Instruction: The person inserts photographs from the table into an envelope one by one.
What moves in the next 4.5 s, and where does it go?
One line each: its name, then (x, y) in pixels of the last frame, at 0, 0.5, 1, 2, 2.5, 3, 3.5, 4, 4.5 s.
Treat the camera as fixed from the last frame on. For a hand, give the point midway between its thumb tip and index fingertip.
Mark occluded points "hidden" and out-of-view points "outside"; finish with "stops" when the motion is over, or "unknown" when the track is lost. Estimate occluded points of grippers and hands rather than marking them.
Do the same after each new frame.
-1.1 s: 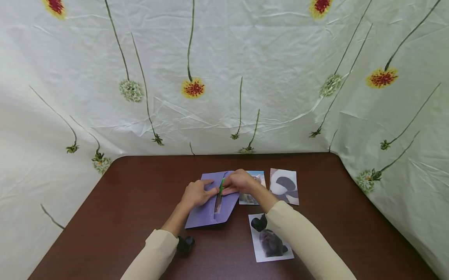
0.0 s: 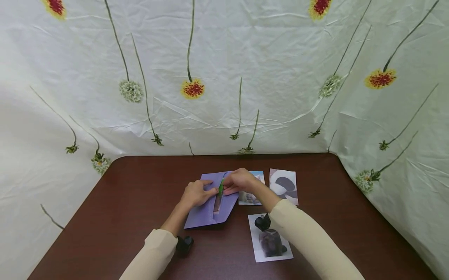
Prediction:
right hand: (215, 183) (227, 179) (248, 173) (283, 167) (286, 171) stops

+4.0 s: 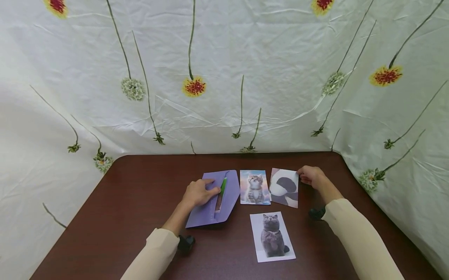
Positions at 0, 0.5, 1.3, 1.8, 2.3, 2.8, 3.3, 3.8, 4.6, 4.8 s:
black and white panda photograph: (285, 187) (284, 187) (289, 184) (291, 181) (284, 179) (272, 180) (260, 182) (245, 185) (235, 190) (234, 191)
right hand: (288, 173) (288, 172) (293, 168) (294, 166) (286, 164) (275, 163) (263, 165) (250, 167) (240, 173) (239, 174)

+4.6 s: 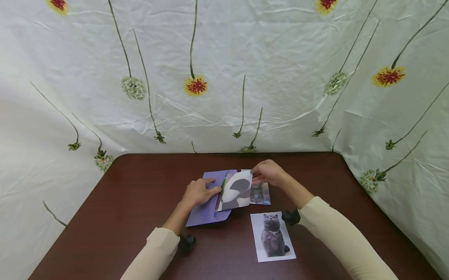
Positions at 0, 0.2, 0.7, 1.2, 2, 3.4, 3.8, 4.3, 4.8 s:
black and white panda photograph: (236, 191) (235, 192) (231, 192) (228, 192) (225, 193) (223, 195) stops
right hand: (240, 172) (239, 173) (235, 173) (231, 172) (225, 174) (220, 177) stops

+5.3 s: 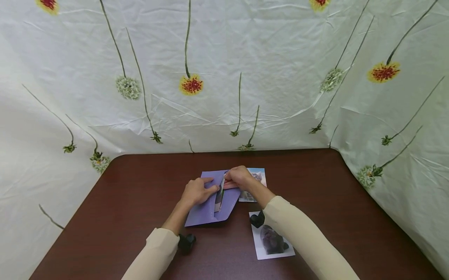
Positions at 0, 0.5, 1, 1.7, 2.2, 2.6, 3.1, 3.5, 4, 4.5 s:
right hand: (215, 177) (215, 176) (225, 172) (243, 175) (253, 183) (263, 195) (269, 203) (270, 207) (271, 211) (270, 211)

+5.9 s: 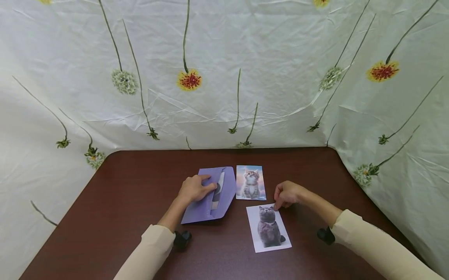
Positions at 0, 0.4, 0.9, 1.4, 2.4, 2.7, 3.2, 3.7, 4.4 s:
dark gray cat photograph: (268, 227) (268, 226) (269, 225) (269, 226) (268, 227) (268, 223) (270, 212) (264, 193) (241, 185)
right hand: (266, 204) (267, 207) (266, 206) (266, 206) (265, 205) (265, 201) (264, 189) (263, 174) (245, 169)

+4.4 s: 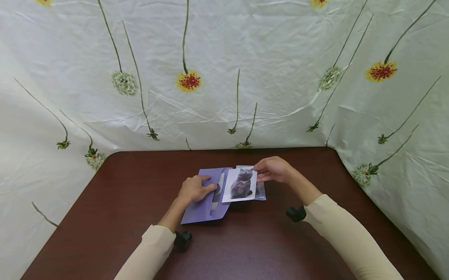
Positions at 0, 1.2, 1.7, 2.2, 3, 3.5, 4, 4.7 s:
dark gray cat photograph: (241, 185) (226, 190) (223, 189) (222, 190) stops
right hand: (245, 169) (229, 176) (223, 177) (221, 178) (215, 178) (213, 178) (213, 178) (219, 173)

